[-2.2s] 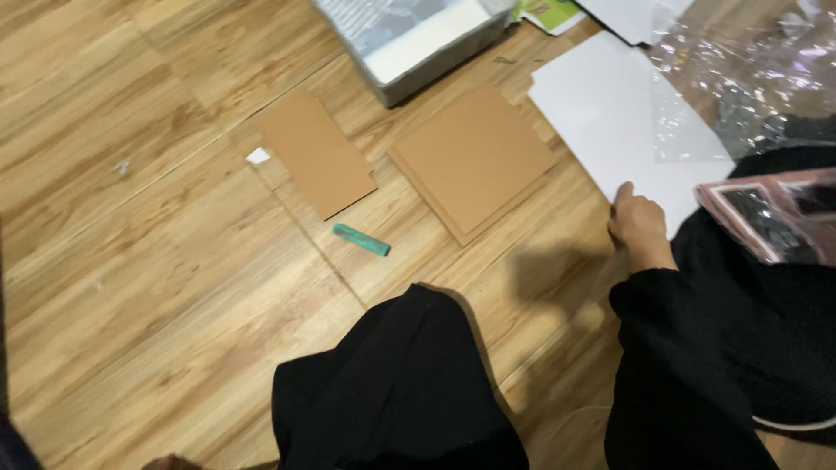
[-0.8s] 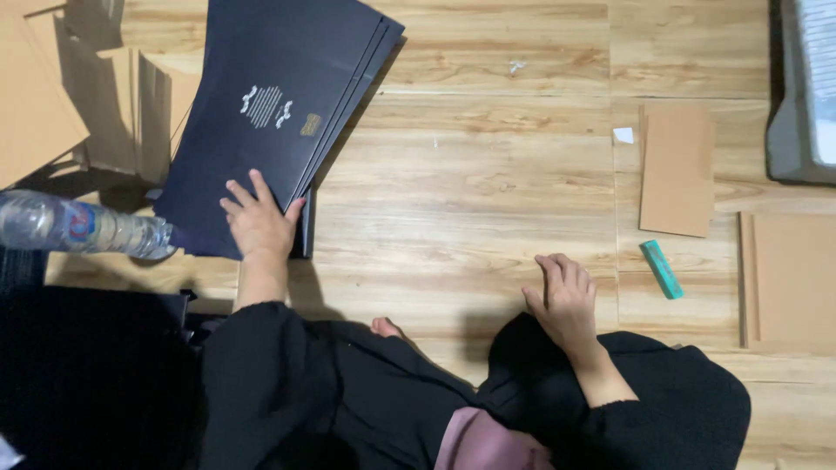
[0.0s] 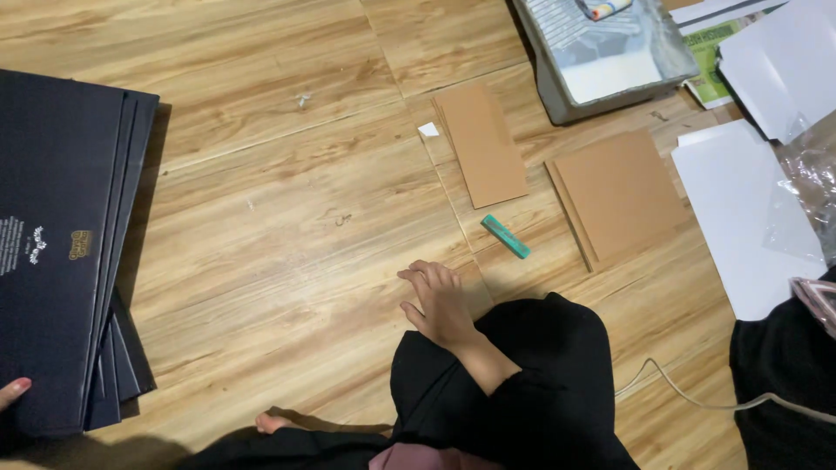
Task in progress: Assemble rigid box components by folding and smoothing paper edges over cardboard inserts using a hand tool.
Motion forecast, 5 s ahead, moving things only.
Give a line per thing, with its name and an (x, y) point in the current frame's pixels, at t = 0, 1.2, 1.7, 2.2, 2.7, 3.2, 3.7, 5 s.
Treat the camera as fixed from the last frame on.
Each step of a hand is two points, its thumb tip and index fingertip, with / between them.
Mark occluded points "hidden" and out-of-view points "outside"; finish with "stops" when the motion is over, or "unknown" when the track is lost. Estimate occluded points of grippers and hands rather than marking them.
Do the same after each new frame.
right hand: (403, 306)/(400, 275) (780, 150)/(728, 137) (706, 195)/(707, 191) (635, 266)/(645, 292) (507, 263)/(507, 247) (510, 253)/(508, 246) (507, 187)/(512, 180) (641, 214)/(666, 201)

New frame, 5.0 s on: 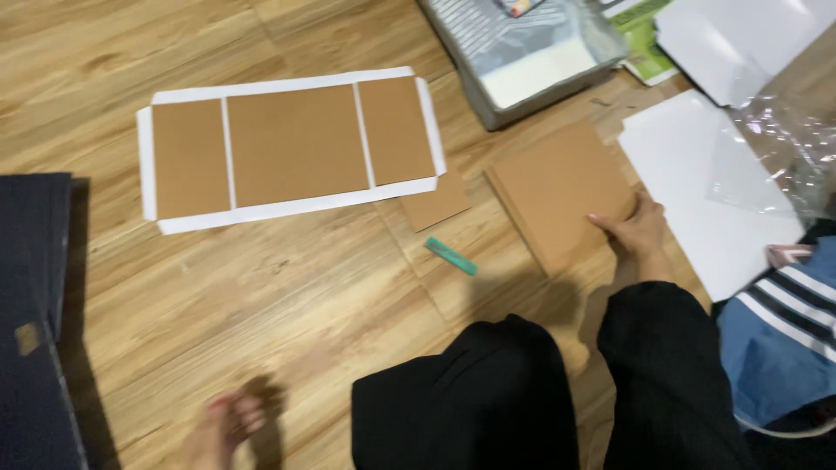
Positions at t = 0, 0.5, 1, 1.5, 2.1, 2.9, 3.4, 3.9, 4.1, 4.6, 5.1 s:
white-edged cover sheet with three cardboard panels: (295, 148) (295, 148) (295, 148) (295, 148) (295, 148) (291, 144) (273, 198) (261, 261) (258, 278) (249, 278) (247, 275)
stack of narrow cardboard pieces: (434, 200) (434, 200) (434, 200) (418, 210) (559, 207) stops
stack of wide cardboard pieces: (563, 196) (550, 196) (518, 234) stops
left hand: (226, 393)/(261, 387) (514, 278)/(509, 262) (184, 295)/(183, 290) (250, 316)/(244, 301) (276, 335)/(266, 322) (282, 331)/(269, 320) (279, 326)/(261, 324) (266, 377)/(234, 368) (253, 414)/(209, 404) (259, 307)/(275, 260) (272, 279)/(319, 233)
right hand: (590, 217)/(615, 198) (577, 223)/(632, 190) (440, 146)/(449, 147) (413, 216)/(453, 184) (597, 228)/(622, 196) (410, 172)/(451, 153) (345, 284)/(366, 279) (376, 332)/(400, 301) (364, 356)/(383, 315) (351, 339)/(363, 294) (345, 327)/(331, 272)

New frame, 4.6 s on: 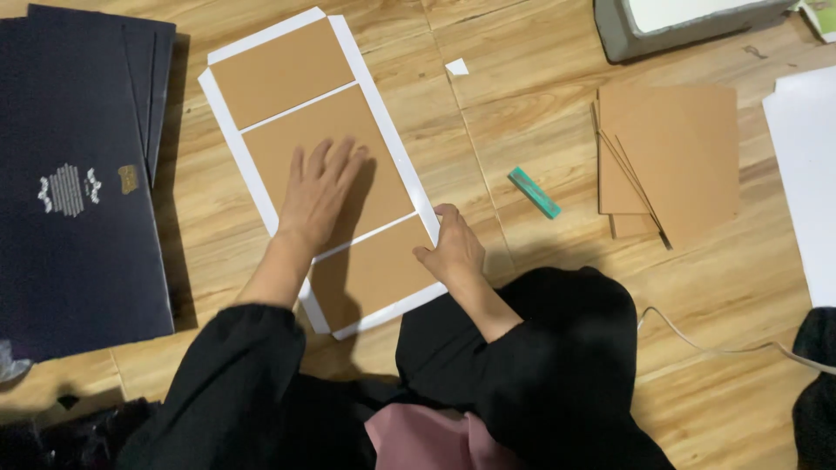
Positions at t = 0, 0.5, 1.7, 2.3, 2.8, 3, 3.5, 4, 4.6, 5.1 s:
green hand tool: (534, 193) (534, 193) (534, 193) (520, 183) (416, 223) (423, 252) (428, 235) (414, 250) (413, 232) (421, 266)
left hand: (333, 203)/(358, 158) (346, 180)/(401, 142) (368, 260)/(394, 164) (365, 262)/(390, 169) (363, 260)/(388, 172) (362, 259)/(387, 173) (363, 259)/(385, 173) (364, 257)/(382, 171) (364, 257)/(378, 162) (360, 232)/(395, 142)
right hand: (418, 253)/(438, 212) (413, 241)/(410, 183) (407, 249)/(405, 192) (516, 196)/(517, 176) (411, 235)/(424, 223) (425, 263)/(431, 253) (427, 246)/(437, 243) (411, 248)/(420, 242) (418, 245)/(421, 237) (425, 278)/(426, 269)

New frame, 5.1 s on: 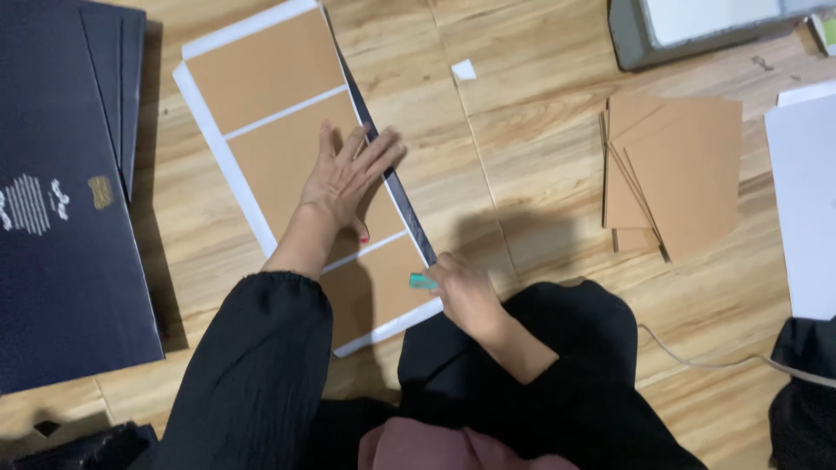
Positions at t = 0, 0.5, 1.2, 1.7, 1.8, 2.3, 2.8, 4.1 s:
green hand tool: (426, 281) (401, 165) (365, 99) (343, 95) (339, 91) (335, 45) (317, 19) (360, 101)
left hand: (362, 244)/(401, 151) (367, 175)/(376, 140) (348, 167)/(365, 145) (349, 172)/(360, 145) (351, 173)/(363, 143) (354, 177)/(365, 143) (351, 168)/(364, 142) (347, 168)/(358, 147)
right hand: (430, 292)/(430, 283) (397, 184)/(403, 171) (366, 116)/(370, 98) (353, 105)/(352, 93) (344, 102)/(341, 88) (327, 37)/(353, 58) (323, 41)/(334, 32) (353, 108)/(361, 92)

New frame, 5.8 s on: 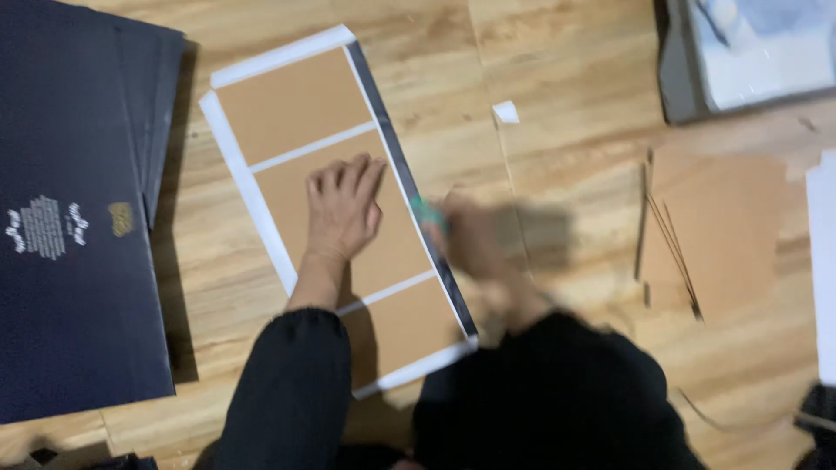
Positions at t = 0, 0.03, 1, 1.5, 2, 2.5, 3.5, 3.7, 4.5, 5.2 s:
white-edged cover sheet with three cardboard panels: (340, 214) (341, 214) (359, 240) (378, 248) (358, 264) (388, 389) (367, 219) (360, 214) (358, 225) (353, 218)
green hand tool: (428, 213) (428, 232) (519, 287) (607, 247) (618, 247) (618, 247) (618, 247) (618, 247) (618, 247) (458, 288)
left hand: (372, 200)/(382, 162) (372, 199)/(382, 165) (429, 299)/(463, 280) (439, 296)/(466, 277) (400, 289)/(395, 291) (134, 365)/outside (401, 211)/(449, 187) (367, 243)/(418, 185) (439, 273)/(446, 234) (418, 262)/(433, 236)
right hand: (422, 245)/(424, 225) (425, 268)/(428, 248) (542, 289)/(550, 283) (551, 279)/(611, 251) (548, 282)/(584, 255) (546, 421)/(510, 363) (458, 310)/(462, 250) (458, 309)/(453, 254) (577, 266)/(563, 233) (454, 299)/(461, 289)

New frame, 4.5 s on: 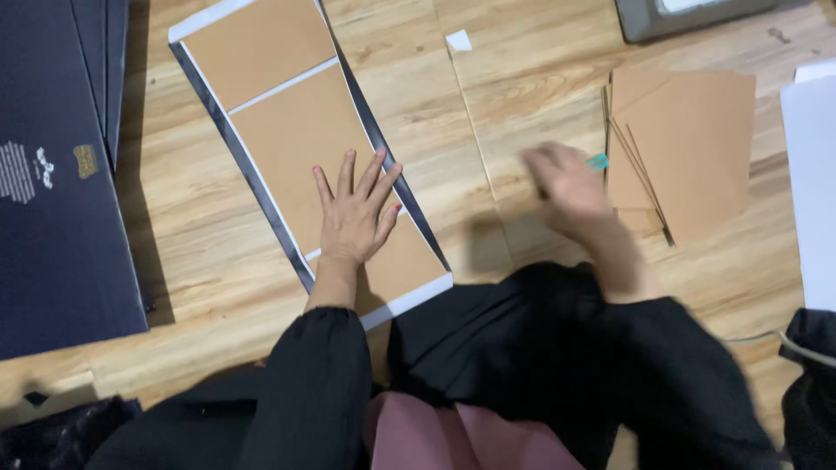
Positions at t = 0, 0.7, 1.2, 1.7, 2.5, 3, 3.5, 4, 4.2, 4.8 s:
green hand tool: (590, 166) (419, 224) (423, 216) (431, 273) (358, 131) (351, 65) (336, 23) (333, 57) (334, 66) (345, 75)
left hand: (396, 204)/(400, 165) (377, 197)/(390, 170) (376, 195)/(388, 170) (376, 195)/(388, 169) (376, 199)/(386, 176) (377, 207)/(387, 169) (381, 211)/(388, 170) (380, 211)/(386, 171) (378, 209)/(387, 172) (376, 202)/(386, 172)
right hand: (535, 192)/(520, 161) (415, 233)/(423, 224) (424, 229)/(432, 224) (430, 278)/(436, 266) (360, 141)/(360, 124) (344, 74)/(350, 60) (333, 31)/(338, 13) (328, 64)/(334, 47) (325, 77)/(331, 61) (334, 81)/(344, 65)

